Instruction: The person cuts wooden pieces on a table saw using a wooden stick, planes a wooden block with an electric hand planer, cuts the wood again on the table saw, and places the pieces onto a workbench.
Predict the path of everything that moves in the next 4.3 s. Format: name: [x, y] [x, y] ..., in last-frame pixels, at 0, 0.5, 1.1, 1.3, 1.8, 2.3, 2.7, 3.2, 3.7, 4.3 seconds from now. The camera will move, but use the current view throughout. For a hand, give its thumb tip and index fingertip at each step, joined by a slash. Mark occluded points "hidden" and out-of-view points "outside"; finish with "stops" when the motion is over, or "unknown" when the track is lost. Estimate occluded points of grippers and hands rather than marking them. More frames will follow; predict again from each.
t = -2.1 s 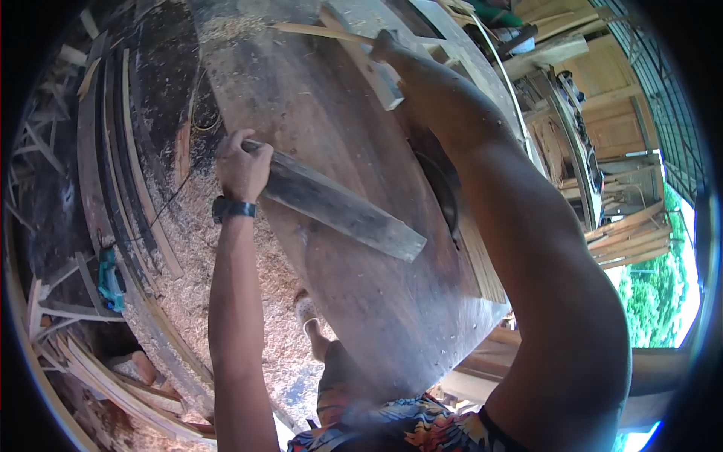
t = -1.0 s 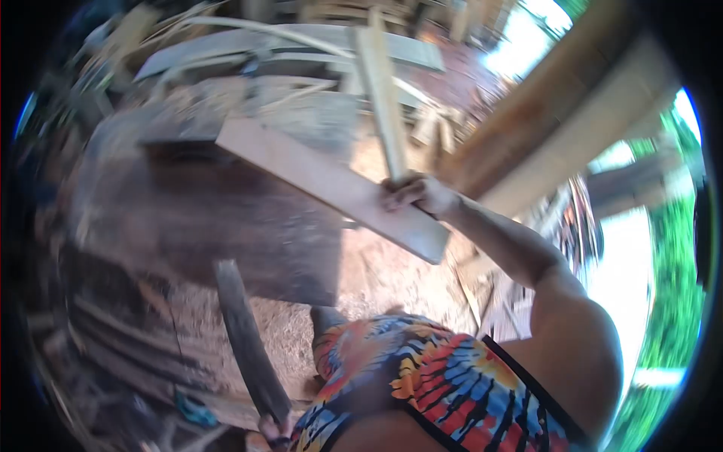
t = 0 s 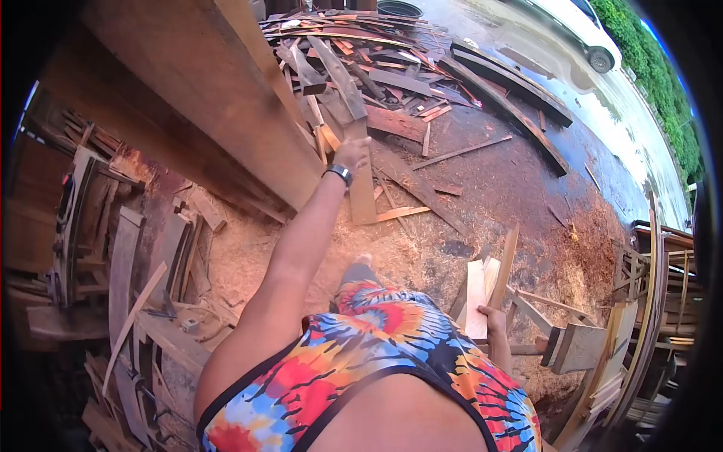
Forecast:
notched wooden push stick: [504, 269] [522, 319] [492, 418] outside outside outside outside outside [582, 423] [600, 428]
pale cut plank: [478, 298] [474, 310] [505, 376] [508, 402] [466, 449] [457, 451] outside [531, 447] [587, 394] [603, 392]
left hand: [370, 137]/[355, 140] [472, 305]/[459, 315] [489, 379]/[489, 378] [497, 402]/[495, 400] outside [502, 406]/[498, 401] [547, 405]/[543, 401] [551, 438]/[545, 430] [586, 393]/[591, 386] [610, 390]/[608, 389]
right hand: [479, 308]/[477, 309] [472, 336]/[470, 335] [465, 426]/[462, 423] outside/[444, 451] outside outside outside outside [575, 421]/[568, 426] [600, 420]/[593, 421]

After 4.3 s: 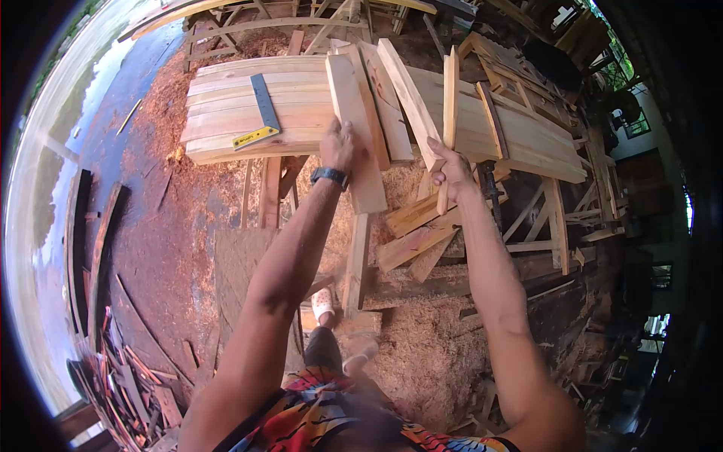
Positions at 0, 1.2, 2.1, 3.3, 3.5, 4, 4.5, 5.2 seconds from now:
notched wooden push stick: [448, 127] [430, 129] [439, 139] [387, 103] [411, 141] [426, 149] [415, 149] [407, 364]
pale cut plank: [355, 133] [366, 103] [363, 105] hidden hidden hidden hidden hidden
pale cut plank with round knot: [410, 104] [389, 98] [392, 104] [353, 97] [358, 96] [344, 93] [333, 108] hidden
pale cut plank: [368, 104] [350, 107] [349, 111] hidden hidden hidden hidden hidden
pale cut plank with dark streak: [387, 104] [387, 104] [387, 104] [387, 104] [381, 102] [390, 104] [394, 123] hidden
left hand: [348, 121]/[347, 118] [344, 142]/[358, 155] [357, 139]/[370, 150] [346, 131]/[334, 140] [356, 133]/[350, 134] [329, 135]/[330, 133] [313, 139]/[318, 135] [228, 314]/[209, 313]
right hand: [427, 144]/[424, 152] [410, 141]/[407, 146] [420, 151]/[412, 157] [374, 139]/[384, 145] [394, 140]/[391, 157] [413, 149]/[418, 156] [398, 148]/[398, 158] [394, 377]/[392, 374]

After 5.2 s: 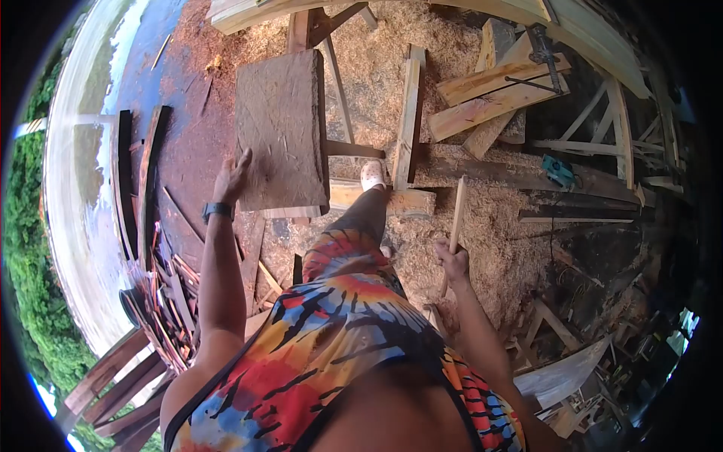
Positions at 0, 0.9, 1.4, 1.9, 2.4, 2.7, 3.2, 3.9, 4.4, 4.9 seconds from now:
notched wooden push stick: [455, 229] [420, 333] [493, 388] outside [372, 425] [387, 432] [408, 435] [428, 436] [436, 437] [438, 437]
wide weathered wooden board: [281, 130] [288, 143] [369, 316] [374, 415] [399, 421] [417, 430] [442, 429] [460, 427] [466, 426] [470, 426]
left hand: [249, 153]/[233, 163] [256, 149]/[254, 150] [327, 307]/[337, 288] [380, 406]/[404, 404] [413, 416]/[413, 414] [428, 428]/[427, 427] [442, 418]/[458, 411] [466, 414]/[478, 410] [474, 412]/[486, 407] [476, 412]/[488, 407]
right hand: [439, 243]/[437, 241] [405, 336]/[406, 332] [470, 377]/[475, 360] [387, 444]/[393, 438] [364, 418]/[374, 415] [384, 427]/[391, 423] [413, 431]/[413, 427] [432, 432]/[428, 429] [438, 433]/[436, 430] [440, 434]/[439, 430]

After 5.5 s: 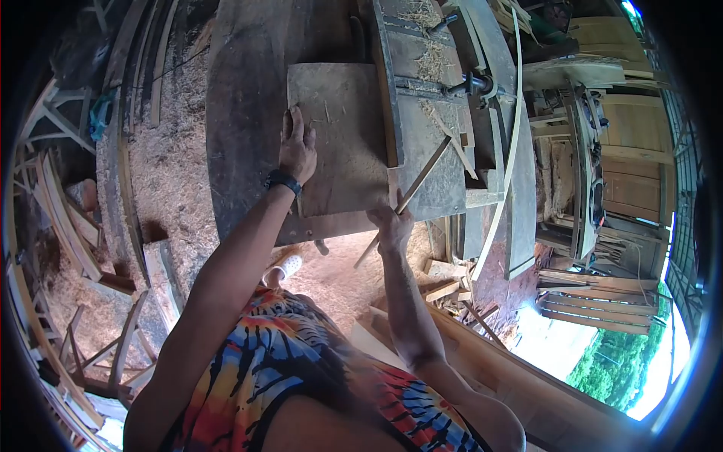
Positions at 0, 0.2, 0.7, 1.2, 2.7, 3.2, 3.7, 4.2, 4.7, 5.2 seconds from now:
notched wooden push stick: [404, 201] [404, 197] [405, 181] [468, 170] [412, 239] [407, 233] [405, 208] [404, 181] [397, 158] [397, 151]
wide weathered wooden board: [338, 138] [337, 133] [335, 117] [339, 110] [340, 115] [338, 104] [335, 84] [333, 61] [330, 54] [329, 45]
left hand: [311, 130]/[294, 106] [311, 125]/[294, 102] [311, 108]/[294, 86] [311, 96]/[295, 76] unknown
right hand: [381, 204]/[395, 194] [380, 199]/[397, 189] [382, 177]/[397, 172] [439, 186]/[456, 170] [425, 287]/[431, 266] [417, 286]/[422, 261] [418, 261]/[423, 235] [416, 228]/[420, 203] [414, 210]/[418, 182] [415, 203]/[417, 174]

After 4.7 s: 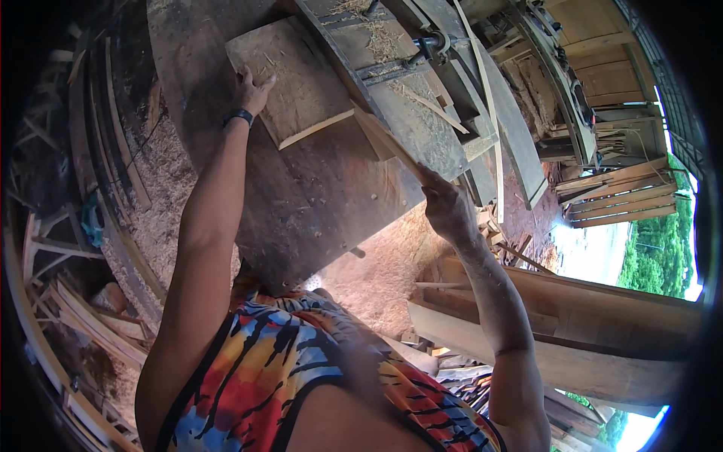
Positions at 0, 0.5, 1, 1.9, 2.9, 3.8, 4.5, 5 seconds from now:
notched wooden push stick: [395, 150] [393, 145] [380, 122] [332, 44] outside [223, 63] [221, 132] [184, 310]
wide weathered wooden board: [290, 79] [287, 72] [281, 61] [249, 25] [199, 13] [168, 30] stops
narrow weathered-edge wood strip: hidden hidden hidden [278, 7] outside outside [198, 81] [148, 361]
left hand: [275, 76]/[244, 65] [301, 126]/[283, 99] [292, 111]/[274, 84] [267, 68]/[248, 49] [191, 15]/[174, 16] [212, 8]/outside [189, 136]/[182, 129] [176, 378]/[177, 369]
right hand: [429, 191]/[422, 165] [428, 184]/[419, 158] [414, 162]/[404, 136] [361, 68]/[351, 49] outside [222, 102]/[239, 74] [238, 211]/[247, 169] [238, 338]/[221, 317]

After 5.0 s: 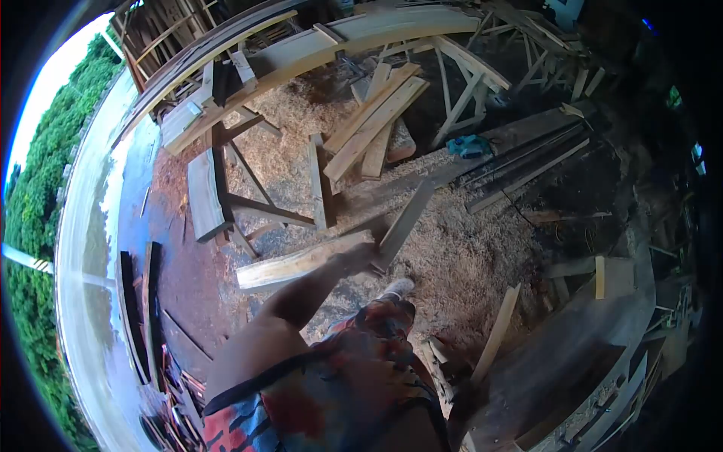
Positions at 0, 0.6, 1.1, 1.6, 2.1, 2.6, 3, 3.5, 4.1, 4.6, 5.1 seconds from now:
notched wooden push stick: [495, 337] [468, 250] [424, 187] [402, 171] [391, 175] [468, 228] [447, 387] [376, 442] [483, 425] outside outside
wide weathered wooden board: [616, 277] [616, 277] [616, 277] [616, 277] [616, 277] [616, 277] [616, 277] [616, 277] [616, 287] [527, 398] [492, 437]
narrow weathered-edge wood strip: [404, 223] [254, 65] [241, 65] [236, 70] [226, 74] hidden hidden hidden hidden hidden hidden
left hand: [381, 252]/[384, 253] [268, 86]/[268, 86] [246, 77]/[242, 94] [235, 84]/[238, 83] [222, 89]/[226, 89] [373, 197]/[378, 207] [508, 284]/[499, 286] [599, 261]/[585, 256] [604, 274]/[600, 275] [488, 408]/[488, 403] [499, 424]/[512, 402]
right hand: [469, 381]/[485, 369] [451, 294]/[469, 288] [414, 227]/[432, 217] [396, 203]/[410, 193] [392, 203]/[400, 193] [428, 279]/[441, 280] [400, 399]/[396, 411] [348, 424]/[340, 427] [459, 421]/[458, 424] [477, 446]/[471, 443] outside

